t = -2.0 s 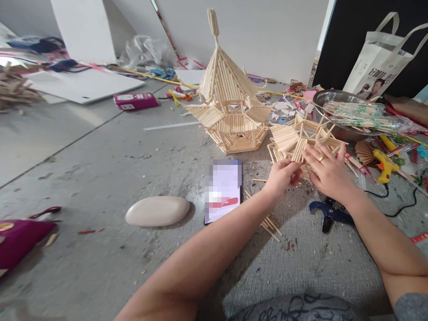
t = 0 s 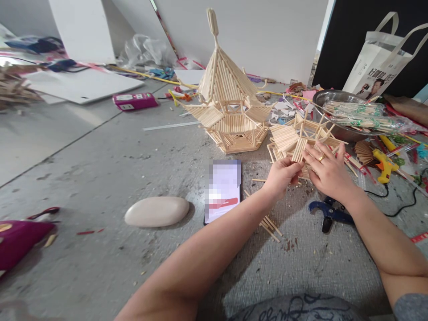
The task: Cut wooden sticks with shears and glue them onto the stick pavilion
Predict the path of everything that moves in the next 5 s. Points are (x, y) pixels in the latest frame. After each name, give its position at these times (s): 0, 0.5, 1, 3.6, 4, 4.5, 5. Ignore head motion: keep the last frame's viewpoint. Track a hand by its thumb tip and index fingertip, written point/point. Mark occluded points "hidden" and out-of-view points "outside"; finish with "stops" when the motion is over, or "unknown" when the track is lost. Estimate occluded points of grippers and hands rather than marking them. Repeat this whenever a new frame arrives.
yellow hot glue gun: (386, 164) (386, 164) (386, 164) (414, 127) (377, 146) (362, 147) (351, 149)
short wooden stick: hidden hidden hidden (305, 171) (301, 168) (299, 159) (299, 161)
left hand: (305, 163)/(300, 168) (304, 167)/(302, 167) (301, 170)/(302, 166) (309, 174)/(309, 180) (304, 170)/(306, 177) (300, 169)/(301, 170) (300, 170)/(301, 169)

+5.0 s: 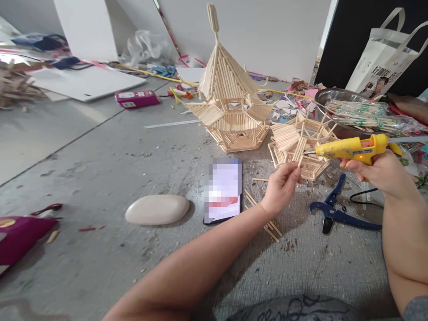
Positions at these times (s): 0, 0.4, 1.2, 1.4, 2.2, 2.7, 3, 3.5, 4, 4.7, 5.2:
yellow hot glue gun: (354, 150) (353, 150) (355, 152) (355, 152) (354, 151) (355, 151) (353, 153) (350, 145) (345, 153) (339, 153) (340, 153)
short wooden stick: (300, 160) (301, 161) (301, 161) (302, 161) (301, 161) (301, 161) (300, 160) (302, 162) (303, 166) (307, 171) (307, 170)
left hand: (301, 170)/(302, 169) (300, 171)/(302, 169) (301, 172)/(303, 170) (301, 172)/(303, 170) (302, 170)/(303, 169) (303, 171)/(303, 170) (302, 169)/(303, 169) (304, 171)/(302, 174) (305, 175)/(303, 178) (307, 181)/(305, 183) (307, 180)/(305, 182)
right hand: (345, 163)/(345, 160) (343, 164)/(345, 162) (343, 166)/(342, 154) (344, 165)/(342, 154) (344, 166)/(342, 156) (343, 166)/(343, 156) (342, 167)/(345, 162) (340, 155)/(348, 153) (337, 163)/(341, 156) stops

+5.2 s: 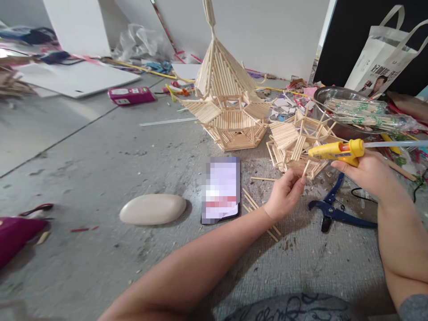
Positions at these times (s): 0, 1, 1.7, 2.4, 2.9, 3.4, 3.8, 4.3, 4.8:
yellow hot glue gun: (339, 152) (339, 151) outside (401, 161) (384, 162) stops
short wooden stick: (306, 169) (305, 168) (303, 167) (305, 167) (304, 159) (304, 153) (303, 151) stops
left hand: (305, 179)/(304, 181) (305, 179)/(304, 181) (304, 177)/(303, 175) (307, 175)/(302, 185) (307, 165)/(301, 177) (308, 160)/(303, 172) stops
right hand: (333, 163)/(336, 156) (333, 163)/(336, 159) outside/(426, 135) (401, 154)/(404, 165) (402, 150)/(404, 155) (311, 164)/(300, 156) (314, 161)/(299, 151) stops

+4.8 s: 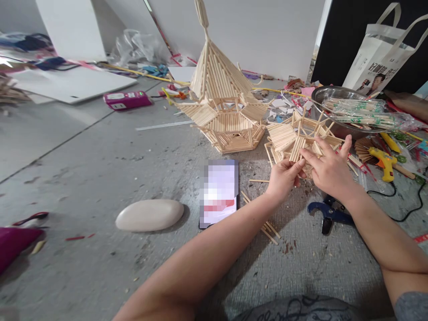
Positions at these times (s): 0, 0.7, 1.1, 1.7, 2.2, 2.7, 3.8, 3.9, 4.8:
left hand: (307, 159)/(302, 172) (307, 161)/(302, 170) (307, 160)/(302, 170) (307, 160)/(302, 170) (305, 159)/(301, 169) (305, 159)/(301, 168) (305, 163)/(301, 168) (304, 164)/(301, 167) (295, 161)/(296, 167)

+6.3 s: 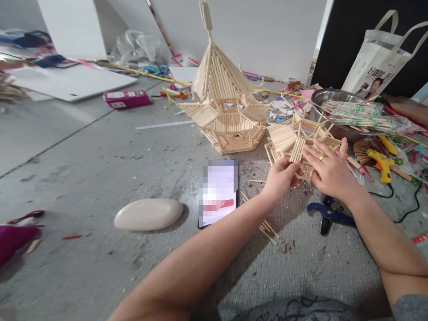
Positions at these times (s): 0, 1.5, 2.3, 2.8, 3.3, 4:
thin wooden stick: hidden (271, 229) (266, 222) (279, 208) (312, 179) (279, 183)
left hand: (300, 162)/(300, 167) (278, 219)/(283, 213) (286, 198)/(282, 199) (288, 193)/(282, 201) (302, 191)/(303, 199) (264, 187)/(265, 190)
right hand: (313, 169)/(299, 155) (319, 164)/(317, 159) (269, 237)/(274, 226) (289, 207)/(291, 209) (324, 170)/(322, 172) (283, 226)/(286, 220)

